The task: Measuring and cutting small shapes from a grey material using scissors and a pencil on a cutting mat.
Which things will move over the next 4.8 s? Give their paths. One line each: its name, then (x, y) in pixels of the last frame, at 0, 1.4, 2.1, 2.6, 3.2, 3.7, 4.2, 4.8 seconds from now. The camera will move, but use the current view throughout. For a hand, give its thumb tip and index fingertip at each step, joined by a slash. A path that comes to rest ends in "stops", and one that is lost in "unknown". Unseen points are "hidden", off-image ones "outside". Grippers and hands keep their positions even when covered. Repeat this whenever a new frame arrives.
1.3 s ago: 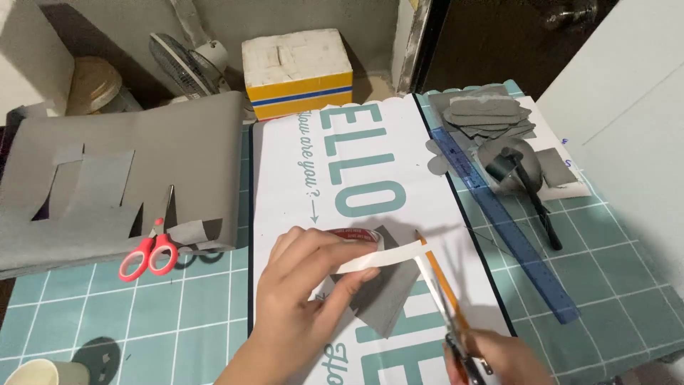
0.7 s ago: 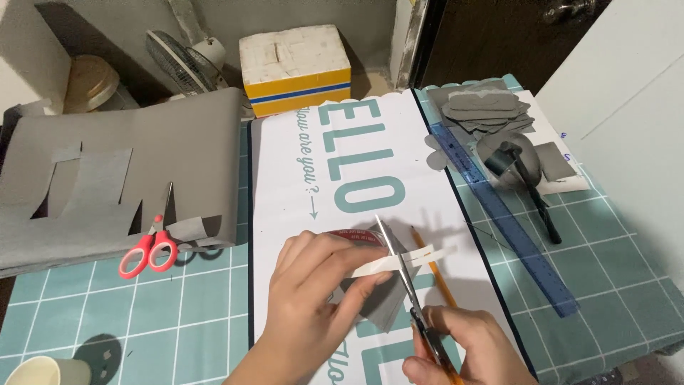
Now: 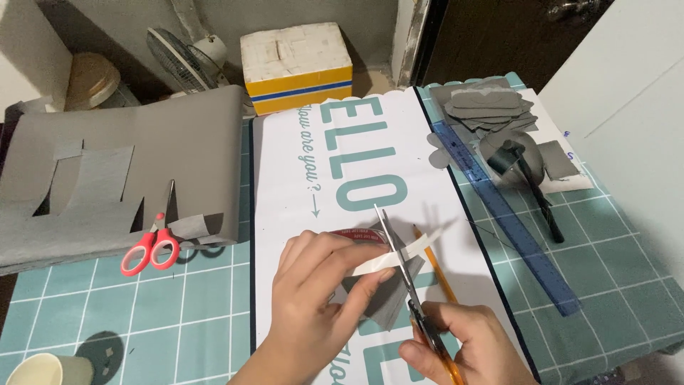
orange-handled scissors: (414, 297) (444, 332) (528, 312) (504, 278) (469, 269) stops
roll of double-sided tape: (355, 247) (292, 230) stops
notched grey rectangular piece: (387, 302) (387, 302) (387, 302) (387, 302) (387, 302) (397, 271) (404, 281) (404, 282)
long white tape strip: (417, 248) hidden (391, 283) (408, 334) (424, 304) (451, 264) (449, 301) (417, 301)
left hand: (386, 267)/(384, 254) (312, 251)/(303, 202) (384, 279)/(378, 254) (409, 324)/(406, 310) (406, 306)/(404, 291) (398, 304)/(376, 257) (404, 291)/(379, 302) (404, 285)/(420, 297)
right hand: (400, 341)/(420, 348) (437, 378)/(441, 362) (495, 349)/(505, 325) (512, 315)/(548, 280) (454, 299)/(456, 299) (490, 269)/(485, 274) (473, 281)/(464, 298) (435, 272)/(437, 290)

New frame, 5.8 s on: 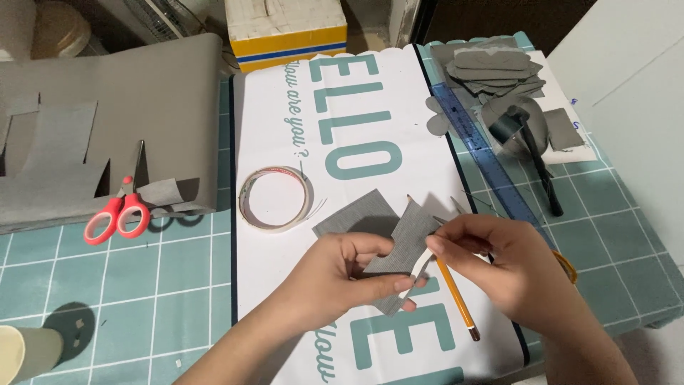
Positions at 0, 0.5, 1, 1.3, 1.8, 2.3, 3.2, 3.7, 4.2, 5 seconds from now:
notched grey rectangular piece: (402, 256) (402, 254) (402, 252) (406, 256) (409, 255) (401, 256) (420, 225) (417, 216) (405, 214) (403, 214)
long white tape strip: (418, 269) (417, 267) (417, 265) (421, 270) (424, 263) (415, 264) (422, 246) (419, 231) hidden hidden
left hand: (411, 285)/(409, 278) (408, 285)/(418, 273) (407, 285)/(389, 288) (407, 291)/(416, 278) (414, 289)/(421, 281) (403, 286)/(417, 271) (391, 249)/(387, 210) (387, 245)/(377, 235) (391, 243)/(398, 236) (391, 244)/(396, 241)
right hand: (433, 242)/(437, 258) (435, 239)/(436, 256) (432, 238)/(439, 254) (451, 212)/(448, 215) (422, 272)/(411, 272) (444, 234)/(443, 270) (455, 248)/(438, 263) (416, 249)/(418, 242) (410, 245)/(414, 241) (412, 248)/(414, 239)

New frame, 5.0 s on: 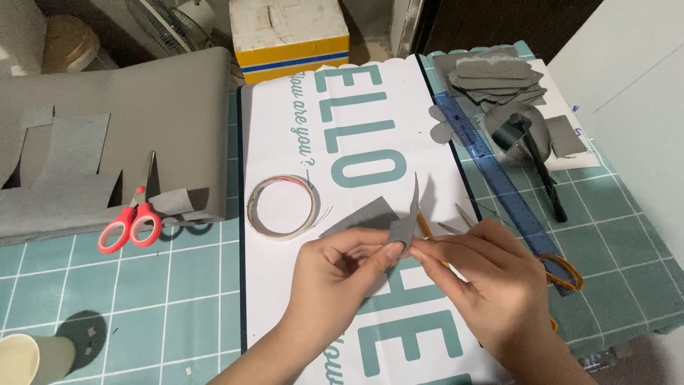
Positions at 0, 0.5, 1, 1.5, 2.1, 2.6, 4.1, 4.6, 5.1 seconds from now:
right hand: (418, 254)/(419, 245) (423, 248)/(427, 254) (416, 252)/(427, 258) (419, 258)/(424, 252) (418, 256)/(426, 253) (418, 257)/(426, 252) (419, 247)/(427, 246) (417, 243)/(424, 243) (426, 238)/(433, 240)

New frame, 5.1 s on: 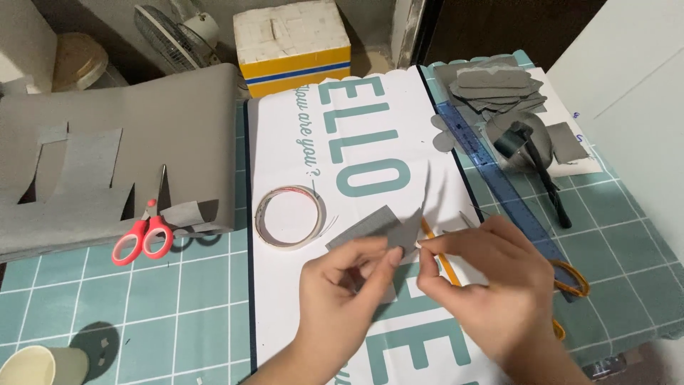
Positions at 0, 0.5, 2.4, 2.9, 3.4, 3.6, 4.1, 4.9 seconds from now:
orange-handled scissors: (561, 277) (561, 277) (561, 277) (561, 277) (561, 277) (561, 277) (518, 265) (530, 273)
roll of double-sided tape: (290, 217) (290, 217) (290, 217) (290, 217) (289, 214) (291, 213) (358, 226) (383, 251)
notched grey rectangular piece: (409, 225) (388, 222) (388, 224) (391, 226) (395, 194) (384, 205) stops
long white tape strip: (418, 245) (507, 215) hidden hidden hidden hidden hidden hidden
left hand: (393, 258)/(395, 255) (372, 234)/(368, 218) (8, 359)/(10, 350) (299, 229)/(304, 218) (317, 232)/(301, 225) (314, 243)/(303, 236) (355, 248)/(350, 250) (390, 289)/(395, 253)
right hand: (428, 245)/(435, 247) (534, 234)/(538, 230) (495, 284)/(496, 315) (407, 230)/(409, 204) (410, 191)/(408, 192) (403, 199)/(403, 199) (526, 299)/(550, 289) (530, 305)/(558, 294)

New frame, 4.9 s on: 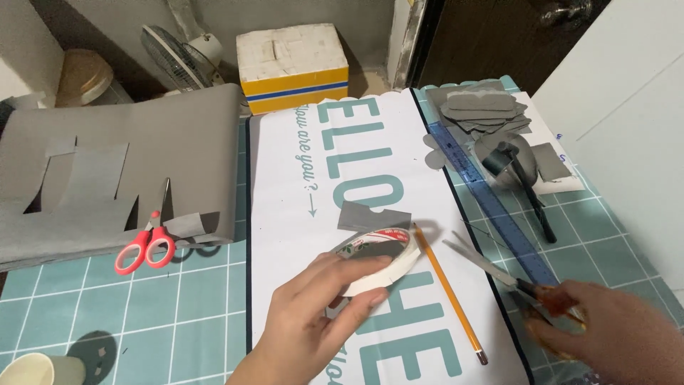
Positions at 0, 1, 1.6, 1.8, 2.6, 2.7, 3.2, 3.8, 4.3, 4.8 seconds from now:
orange-handled scissors: (515, 284) (559, 264) (573, 262) (473, 304) (425, 331) (423, 329) (422, 328) (416, 316) (417, 313) (405, 341)
roll of double-sided tape: (374, 260) (368, 256) (367, 262) (368, 260) (367, 258) (366, 258) (366, 259) (354, 248) (284, 221) (285, 228)
short white tape strip: hidden (413, 278) (410, 267) (410, 274) (412, 261) (412, 262) (414, 262) (396, 248) (385, 275) (368, 311)
left hand: (380, 296)/(385, 262) (392, 297)/(394, 270) (384, 298)/(376, 275) (383, 297)/(375, 277) (381, 293)/(369, 274) (382, 294)/(371, 274) (385, 296)/(373, 273) (373, 276)/(362, 246) (307, 253)/(302, 215) (370, 285)/(366, 316)
right hand: (518, 317)/(545, 307) (482, 263)/(508, 268) (477, 295)/(494, 290) (446, 348)/(450, 340) (418, 379)/(422, 349) (416, 379)/(423, 355) (412, 375)/(427, 368) (404, 347)/(417, 352) (413, 346)/(438, 311) (416, 358)/(440, 318)

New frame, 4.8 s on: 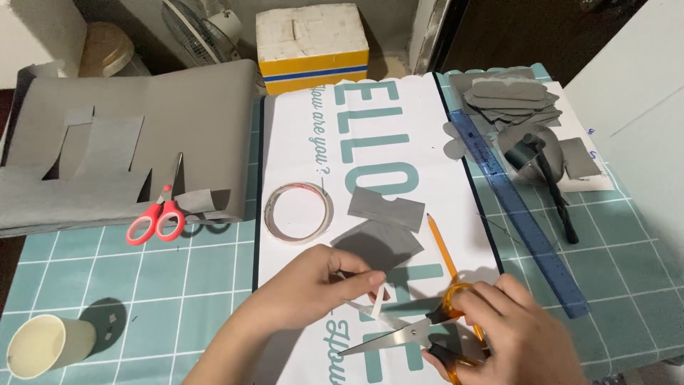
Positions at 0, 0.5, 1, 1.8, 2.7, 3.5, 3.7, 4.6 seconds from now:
orange-handled scissors: (414, 333) (413, 336) (471, 317) (430, 312) (421, 313) (420, 316) (419, 318) (515, 249)
short white tape strip: (378, 301) (381, 294) (377, 253) (379, 238) (380, 247) (378, 245) (375, 242) (404, 270)
left hand: (382, 274)/(376, 305) (381, 291)/(380, 296) (371, 256)/(375, 251) (370, 245)/(375, 229) (378, 252)/(381, 243) (372, 248)/(375, 241) (372, 246)/(373, 233) (389, 264)/(398, 260)
right hand: (424, 351)/(452, 313) (438, 358)/(450, 319) (471, 379)/(480, 340) (421, 362)/(434, 360) (417, 361)/(428, 353) (417, 366)/(431, 365) (420, 366)/(438, 369) (422, 288)/(435, 284)

